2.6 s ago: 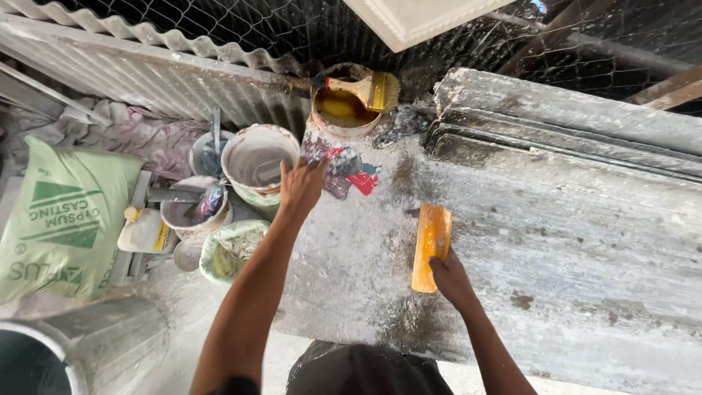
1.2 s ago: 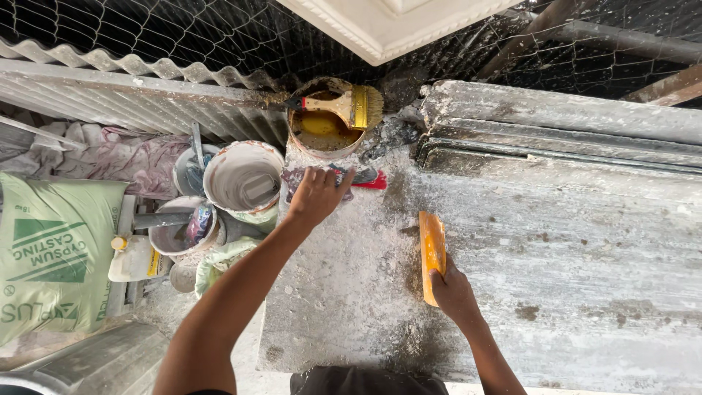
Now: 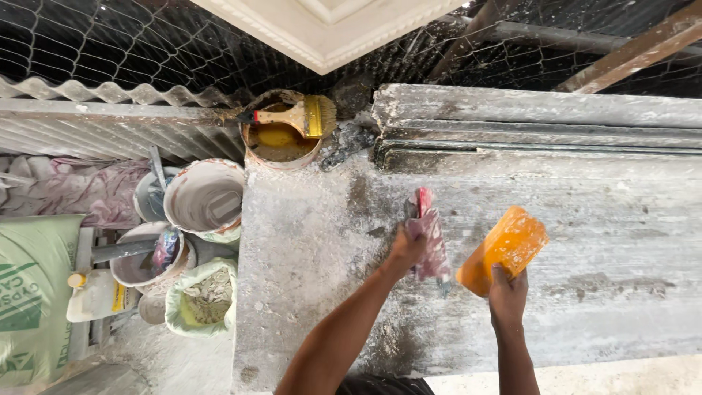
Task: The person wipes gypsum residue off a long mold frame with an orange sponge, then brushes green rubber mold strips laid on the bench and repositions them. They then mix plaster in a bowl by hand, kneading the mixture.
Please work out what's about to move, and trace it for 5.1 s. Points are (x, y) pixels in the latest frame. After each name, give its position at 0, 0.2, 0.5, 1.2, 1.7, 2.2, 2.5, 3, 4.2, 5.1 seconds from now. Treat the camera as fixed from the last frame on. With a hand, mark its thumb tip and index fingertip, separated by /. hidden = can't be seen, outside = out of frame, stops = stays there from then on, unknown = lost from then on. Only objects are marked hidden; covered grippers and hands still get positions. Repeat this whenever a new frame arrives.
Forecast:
orange plastic scraper: (502, 250) (491, 250) (379, 219) (301, 176) (318, 177) (335, 176) (330, 200) (347, 229) (359, 288) (340, 238)
maroon plastic scraper: (432, 247) (450, 243) (452, 236) stops
plaster-crusted dark putty knife: (344, 146) (344, 146) (344, 146) (347, 147) (374, 215) (406, 266) (429, 285) (437, 279) (421, 267) (382, 237)
purple-handled putty knife: (411, 214) (426, 214) (373, 294) stops
left hand: (426, 235)/(402, 221) (444, 234)/(418, 216) (386, 246)/(370, 226) (292, 188)/(295, 183) (321, 186)/(321, 180) (336, 179)/(341, 177) (313, 200)/(332, 198) (338, 223)/(350, 225) (352, 282)/(346, 277) (332, 233)/(330, 235)
right hand: (496, 266)/(505, 252) (486, 269)/(495, 253) (368, 282)/(372, 250) (343, 169)/(324, 142) (385, 239)/(373, 217) (402, 280)/(414, 272) (422, 299)/(438, 289) (430, 287)/(446, 279) (423, 277)/(435, 267) (381, 251)/(383, 224)

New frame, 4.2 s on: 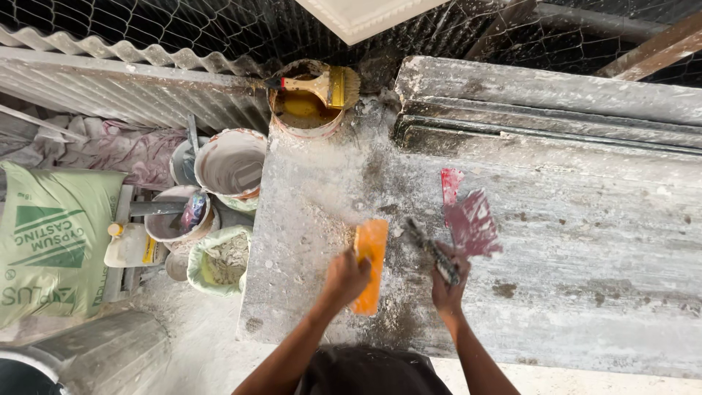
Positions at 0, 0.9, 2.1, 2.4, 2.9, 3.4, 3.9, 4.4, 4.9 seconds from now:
orange plastic scraper: (370, 267) (349, 224) (349, 266) (269, 257) (155, 284) (301, 285) (230, 208) (288, 157) (288, 157)
maroon plastic scraper: (474, 225) (474, 225) (474, 225) (474, 225) (474, 225) (474, 225) (474, 225) (474, 225) (484, 195)
plaster-crusted dark putty knife: (433, 251) (397, 217) (426, 191) (393, 189) (393, 186) (397, 197) (399, 201) (370, 215) (353, 186)
left hand: (363, 259)/(358, 254) (348, 209)/(346, 212) (363, 247)/(362, 249) (296, 229)/(299, 232) (219, 242)/(214, 238) (320, 263)/(319, 273) (259, 183)/(251, 178) (331, 203)/(331, 218) (359, 199)/(350, 185)
right hand: (434, 262)/(448, 253) (395, 232)/(399, 205) (424, 222)/(419, 215) (399, 221)/(393, 216) (397, 221)/(391, 217) (399, 222)/(396, 206) (402, 227)/(405, 203) (377, 237)/(384, 222) (469, 217)/(500, 199)

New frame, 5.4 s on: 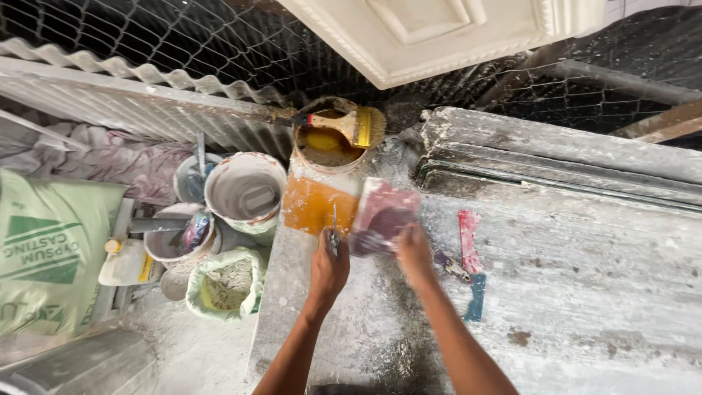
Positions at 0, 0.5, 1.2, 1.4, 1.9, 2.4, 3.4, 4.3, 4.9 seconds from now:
maroon plastic scraper: (385, 217) (325, 205) stops
narrow red scraper: (468, 240) (468, 240) (381, 214) (335, 206) stops
small blue scraper: (475, 297) (475, 297) (475, 297) (475, 297) (473, 294) (366, 227) (339, 221) stops
plaster-crusted dark putty knife: (333, 234) (299, 174) (314, 195) (306, 198) (329, 215) (301, 218) (314, 184) stops
purple-handled putty knife: (445, 263) (445, 263) (445, 263) (445, 263) (445, 263) (445, 263) (378, 200) (358, 178) (358, 178)
left hand: (340, 238)/(334, 233) (298, 195)/(293, 173) (302, 211)/(299, 190) (310, 220)/(292, 202) (327, 240)/(313, 221) (304, 242)/(289, 226) (332, 190)/(328, 170) (428, 266)/(430, 235) (325, 299)/(326, 272)
right hand: (406, 224)/(399, 226) (383, 251)/(377, 250) (395, 229)/(392, 210) (344, 218)/(348, 191) (467, 301)/(488, 293) (366, 222)/(370, 215) (363, 192)/(381, 186) (515, 305)/(498, 286) (445, 324)/(448, 298)

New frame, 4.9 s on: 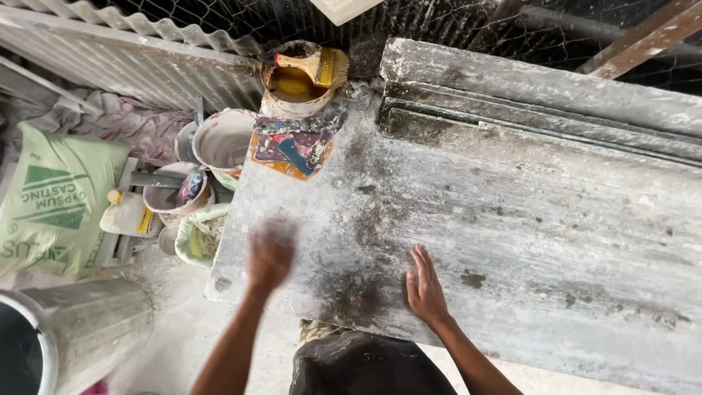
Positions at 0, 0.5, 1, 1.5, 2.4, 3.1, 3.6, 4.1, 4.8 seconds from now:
long olive-green mold strip: (543, 143) (543, 143) (543, 143) (543, 143) (644, 152) outside (691, 319) (701, 333) (672, 381)
left hand: (293, 241)/(295, 214) (453, 257)/(457, 229) (451, 166)/(456, 158) (408, 173)/(409, 173) (431, 144)/(445, 113) (426, 199)/(437, 198) (413, 304)/(411, 302) (380, 286)/(390, 270) (387, 325)/(406, 313)
right hand: (409, 271)/(414, 247) (482, 232)/(445, 219) (484, 268)/(479, 260) (458, 259)/(450, 254) (464, 256)/(458, 250) (533, 322)/(523, 313) (618, 316)/(600, 315) (559, 307)/(552, 312) (582, 362)/(557, 346)

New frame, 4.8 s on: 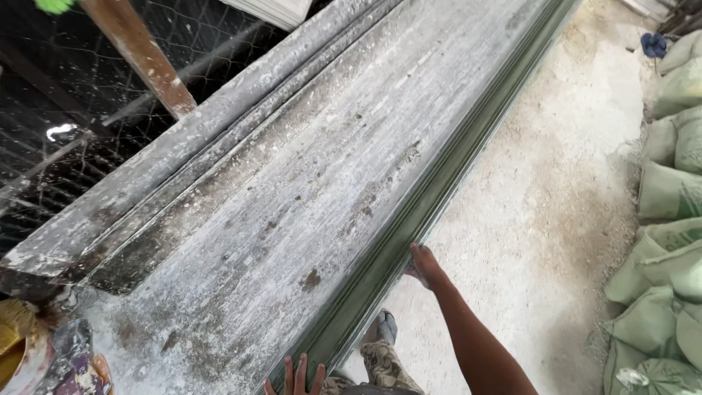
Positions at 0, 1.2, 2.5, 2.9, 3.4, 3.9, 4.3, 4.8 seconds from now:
long olive-green mold strip: (437, 187) (419, 207) (403, 208) (397, 219) (398, 226) stops
long dark green mold strip: (258, 143) (258, 143) (258, 143) (258, 143) (258, 143) (277, 117) (318, 143) (381, 154)
left hand: (323, 377)/(323, 350) outside outside outside (171, 284)/(150, 278) (155, 244)/(139, 237) (216, 278)/(213, 277) (245, 330)/(240, 328)
right hand: (407, 234)/(397, 240) (400, 246)/(418, 224) (399, 226)/(412, 204) (388, 217)/(400, 192) (311, 197)/(305, 186) (321, 159)/(323, 165) (332, 124)/(329, 139) (365, 174)/(370, 183)

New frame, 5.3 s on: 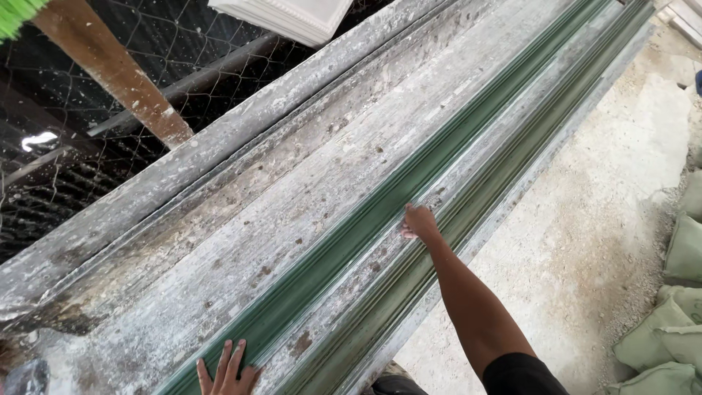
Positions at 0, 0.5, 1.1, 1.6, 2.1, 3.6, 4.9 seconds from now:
long olive-green mold strip: (466, 208) (459, 221) (438, 248) (431, 245) (416, 261) (409, 283) (409, 283)
long dark green mold strip: (400, 190) (373, 208) (373, 208) (373, 208) (373, 208) (350, 245) (327, 271)
left hand: (262, 367)/(252, 366) (248, 394)/(235, 392) outside outside outside outside outside
right hand: (403, 194)/(400, 217) (410, 243)/(424, 221) (410, 241)/(432, 220) (404, 252)/(424, 233) (407, 248)/(427, 229) (349, 227)/(347, 214) (290, 274)/(291, 257)

